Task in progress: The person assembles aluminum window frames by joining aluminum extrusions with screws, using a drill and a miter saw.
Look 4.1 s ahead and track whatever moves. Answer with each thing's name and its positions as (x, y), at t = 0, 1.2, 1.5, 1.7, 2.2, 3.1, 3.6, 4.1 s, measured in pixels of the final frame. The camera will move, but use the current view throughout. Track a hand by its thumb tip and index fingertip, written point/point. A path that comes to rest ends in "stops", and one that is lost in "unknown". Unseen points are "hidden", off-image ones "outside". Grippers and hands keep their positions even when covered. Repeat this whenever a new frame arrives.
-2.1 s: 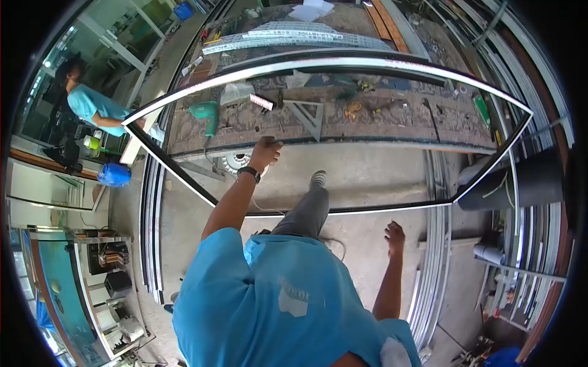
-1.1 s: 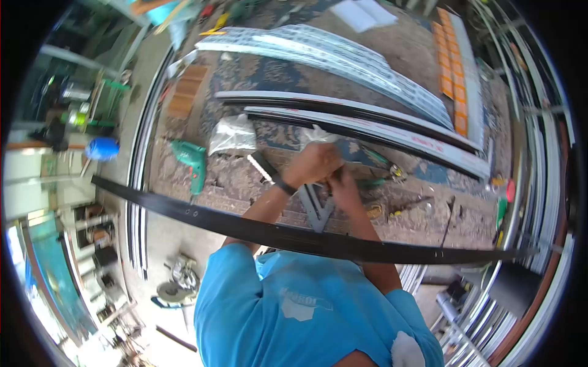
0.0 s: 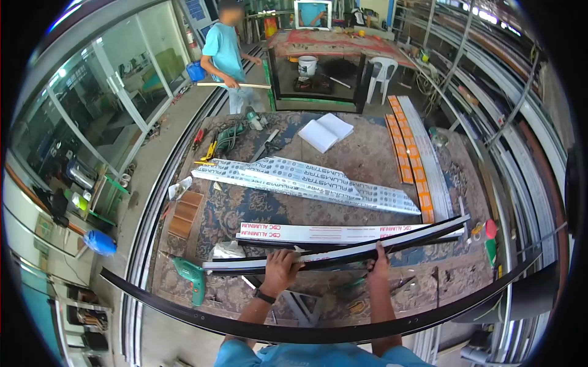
black aluminum extrusion with white film: (338, 255) (361, 282) (338, 318) (332, 343) outside outside (367, 363) (385, 350)
small dark-handled hand tool: (371, 263) (400, 273) (379, 308) (363, 331) outside hidden hidden hidden
left hand: (302, 264)/(297, 255) (291, 323)/(279, 310) outside/(260, 364) outside outside outside (368, 357)/(360, 353) (385, 335)/(374, 330)
right hand: (380, 243)/(378, 248) (413, 255)/(406, 261) (387, 280)/(382, 283) (364, 320)/(361, 323) outside (394, 309)/(396, 303) (400, 308)/(405, 296) (404, 347)/(405, 315)

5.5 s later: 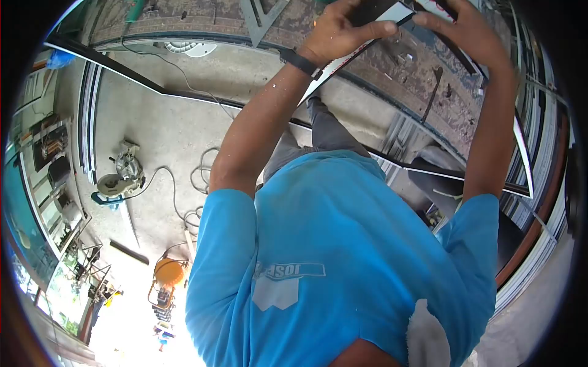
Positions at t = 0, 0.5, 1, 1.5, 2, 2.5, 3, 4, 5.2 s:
black aluminum extrusion with white film: (342, 57) (343, 64) (337, 58) (338, 63) (341, 63) (342, 61) (342, 58) (329, 61) (314, 85)
left hand: (394, 28)/(387, 7) (403, 37)/(401, 14) (401, 32)/(397, 12) (400, 34)/(399, 14) (420, 27)/(416, 3) (414, 22)/(412, 6) (420, 19)/(414, 6) (411, 11)/(401, 2) outside
right hand: (414, 20)/outside (419, 25)/(422, 5) (419, 20)/(419, 2) (418, 21)/(422, 8) (423, 27)/outside (430, 32)/(432, 10) (432, 33)/(430, 10) (478, 208)/(509, 187) (517, 237)/(522, 219)

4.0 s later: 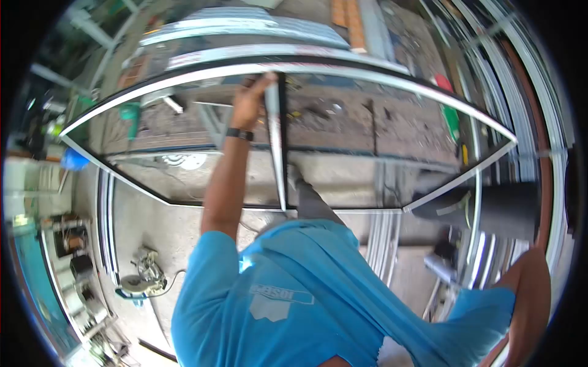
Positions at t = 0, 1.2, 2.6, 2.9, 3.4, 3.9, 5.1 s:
black aluminum extrusion with white film: (277, 142) (399, 74) stops
clear jar with red lid: (442, 84) (442, 84) (446, 98) stops
left hand: (271, 78)/(271, 75) (240, 86)/(242, 79) (425, 68)/(422, 62) (405, 76)/(405, 67) (402, 87)/(403, 73) stops
right hand: (394, 174)/(401, 132) (475, 168)/(473, 149) (445, 98)/(457, 90) (449, 78)/(457, 73) (415, 53)/(422, 55) (416, 55)/(419, 53) (414, 53)/(416, 52)

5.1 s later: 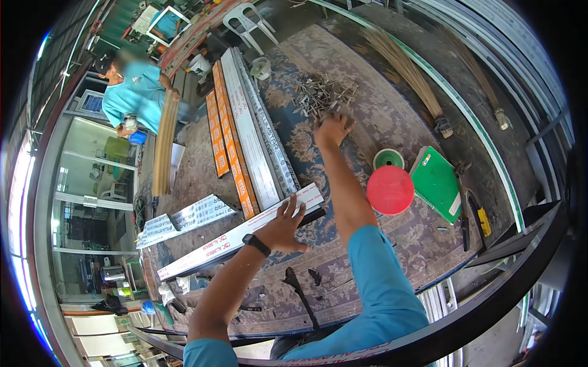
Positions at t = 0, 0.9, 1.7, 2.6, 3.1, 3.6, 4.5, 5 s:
left hand: (305, 250)/(302, 205) (294, 248)/(300, 205) (327, 131)/(320, 110) (333, 113)/(317, 97) (356, 118)/(344, 97) (354, 124)/(342, 109) (363, 119)/(344, 97) (365, 130)/(354, 112)
right hand: (319, 121)/(323, 114) (430, 200)/(429, 193) (415, 206)/(421, 180) stops

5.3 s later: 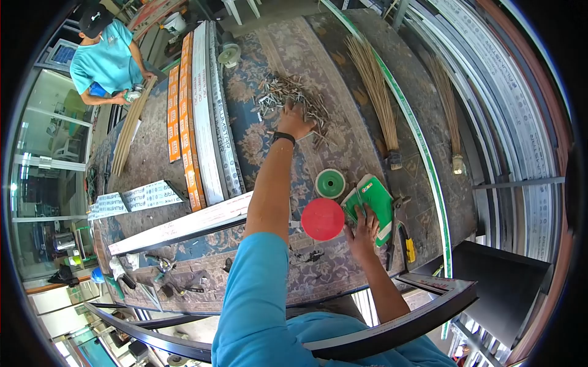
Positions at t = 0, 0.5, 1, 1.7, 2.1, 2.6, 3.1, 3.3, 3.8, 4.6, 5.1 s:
left hand: (314, 122)/(299, 105) (309, 123)/(299, 111) (299, 111)/(297, 106) (296, 110)/(291, 103) (281, 134)/(276, 128) (285, 129)/(280, 123) (277, 131)/(262, 123) (281, 133)/(266, 119) (298, 136)/(285, 120) outside outside
right hand: (347, 228)/(358, 207) (347, 228)/(359, 207) (347, 228)/(358, 207) (346, 228)/(358, 207) (347, 228)/(359, 208) (347, 228)/(358, 208) (346, 227)/(358, 208) (346, 228)/(357, 207) (347, 228)/(358, 207) (347, 221)/(357, 204) (345, 250)/(375, 243)

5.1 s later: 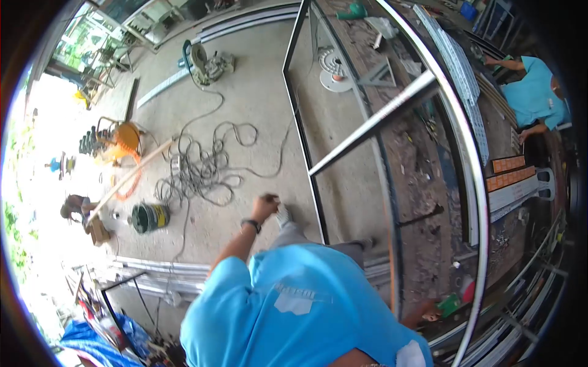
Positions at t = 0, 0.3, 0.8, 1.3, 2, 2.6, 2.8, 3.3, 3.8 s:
left hand: (279, 201)/(278, 197) (237, 184)/(236, 188) (207, 106)/(209, 109) (198, 78)/(197, 81) outside outside outside (419, 0)/(418, 2) (458, 23)/(458, 25)
right hand: (441, 297)/(440, 312) (378, 239)/(385, 254) (288, 132)/(295, 132) (264, 36)/(271, 40) (271, 28)/(275, 34) outside outside outside (455, 6)/(453, 9)

